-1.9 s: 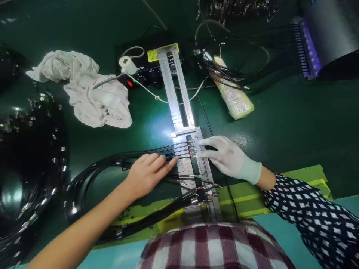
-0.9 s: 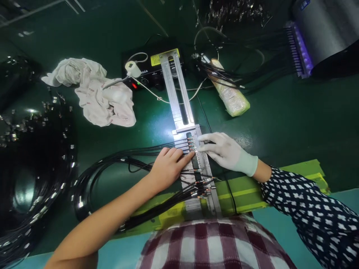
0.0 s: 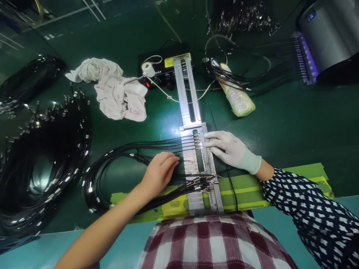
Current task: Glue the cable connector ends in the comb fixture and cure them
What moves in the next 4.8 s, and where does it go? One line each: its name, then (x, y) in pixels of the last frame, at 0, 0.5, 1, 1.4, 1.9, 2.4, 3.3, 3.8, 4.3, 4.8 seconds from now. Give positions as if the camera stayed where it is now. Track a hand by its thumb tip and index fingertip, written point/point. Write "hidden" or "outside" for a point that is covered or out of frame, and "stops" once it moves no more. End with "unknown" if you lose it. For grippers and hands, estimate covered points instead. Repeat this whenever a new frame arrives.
looped bunch of black cables with metal connectors: (130, 152) (131, 149) (133, 146) (135, 145) (133, 149) (130, 151) (122, 156) (125, 153) (130, 152) (132, 149)
left hand: (177, 164)/(180, 161) (187, 154)/(191, 154) (187, 156)/(194, 153) (187, 157)/(197, 153) (184, 161)/(193, 154) (178, 163)/(186, 150) (198, 172)/(199, 174) (172, 167)/(174, 165) (181, 163)/(185, 163) (171, 163)/(187, 158)
right hand: (211, 148)/(204, 147) (211, 146)/(205, 146) (211, 146)/(205, 147) (211, 146)/(205, 147) (211, 145)/(205, 146) (211, 145)/(205, 147) (204, 174)/(205, 173) (204, 163)/(207, 167) (217, 149)/(213, 143) (218, 147)/(215, 146)

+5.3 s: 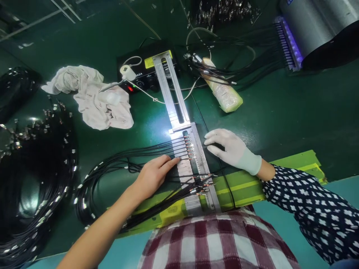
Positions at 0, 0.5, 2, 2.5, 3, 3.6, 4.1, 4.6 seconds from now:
looped bunch of black cables with metal connectors: (121, 158) (123, 157) (118, 163) (121, 159) (120, 160) (114, 166) (117, 166) (113, 167)
left hand: (166, 167)/(179, 158) (170, 167)/(180, 160) (171, 172)/(180, 165) (171, 171)/(182, 163) (174, 174)/(184, 163) (180, 171)/(196, 162) (166, 183)/(171, 181) (173, 177)/(181, 172)
right hand: (209, 146)/(206, 146) (209, 145)/(206, 146) (208, 145)/(205, 145) (208, 145)/(205, 146) (208, 145)/(205, 146) (209, 145)/(205, 146) (205, 201)/(198, 194) (210, 150)/(205, 152)

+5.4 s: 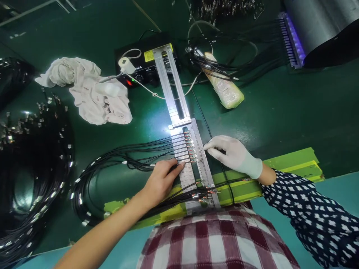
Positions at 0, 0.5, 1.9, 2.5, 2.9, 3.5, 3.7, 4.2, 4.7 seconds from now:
metal comb fixture with hinged slotted lid: (182, 129) (183, 130) (179, 115) (175, 115) (176, 114) stops
looped bunch of black cables with metal connectors: (119, 155) (111, 158) (110, 153) (103, 135) (103, 135) (106, 131) (107, 130) (109, 131) (108, 134)
left hand: (174, 172)/(184, 164) (183, 168)/(194, 161) (158, 197)/(159, 195) (122, 184)/(126, 180) (158, 174)/(160, 169) (165, 154)/(177, 148) (167, 154)/(177, 148) (168, 160)/(177, 152) (177, 174)/(176, 178)
right hand: (208, 149)/(204, 149) (203, 150)/(198, 135) (205, 130)/(200, 122) (204, 153)/(199, 149) (203, 142)/(198, 141) (205, 133)/(199, 136) stops

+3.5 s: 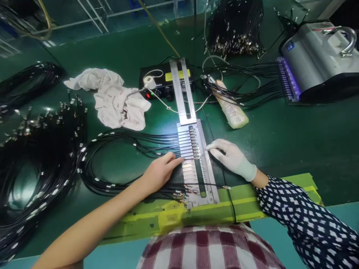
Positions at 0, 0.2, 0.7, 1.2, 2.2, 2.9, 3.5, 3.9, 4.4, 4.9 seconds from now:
looped bunch of black cables with metal connectors: (125, 136) (126, 135) (127, 137) (127, 139) (128, 137) (129, 136) (126, 140) (129, 140) (132, 138) (132, 137)
left hand: (172, 164)/(183, 159) (175, 164)/(184, 160) (174, 170)/(183, 163) (182, 185)/(180, 189) (180, 169)/(188, 166) (180, 171)/(190, 163) (171, 186)/(173, 184) (180, 173)/(181, 174) (186, 169)/(189, 168) (182, 174)/(191, 166)

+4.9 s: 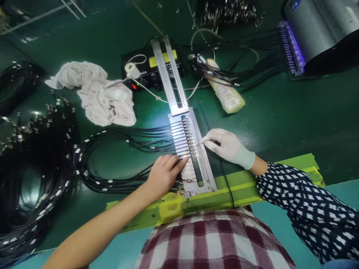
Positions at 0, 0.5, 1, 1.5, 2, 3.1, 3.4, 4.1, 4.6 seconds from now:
left hand: (178, 166)/(187, 157) (174, 176)/(178, 172) (165, 186)/(170, 182) (175, 169)/(182, 164) (181, 168)/(192, 161) (161, 187)/(164, 186) (152, 179)/(155, 178) (178, 171)/(183, 168) (179, 172)/(188, 166)
right hand: (206, 142)/(202, 144) (209, 148)/(203, 150) (208, 147)/(202, 148) (207, 147)/(203, 149) (207, 146)/(202, 148) (209, 151)/(205, 153) stops

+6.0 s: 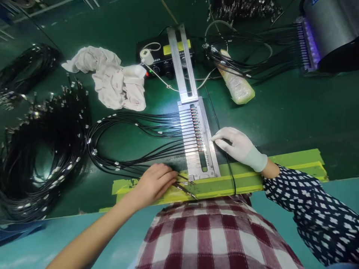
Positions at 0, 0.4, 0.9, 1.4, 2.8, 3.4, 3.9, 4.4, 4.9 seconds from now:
left hand: (173, 181)/(178, 177) (175, 162)/(181, 159) (188, 158)/(196, 153) (184, 161)/(194, 156) (169, 176)/(173, 178) (161, 169)/(164, 165) (182, 167)/(187, 164) (183, 165)/(193, 159) (180, 166)/(191, 159)

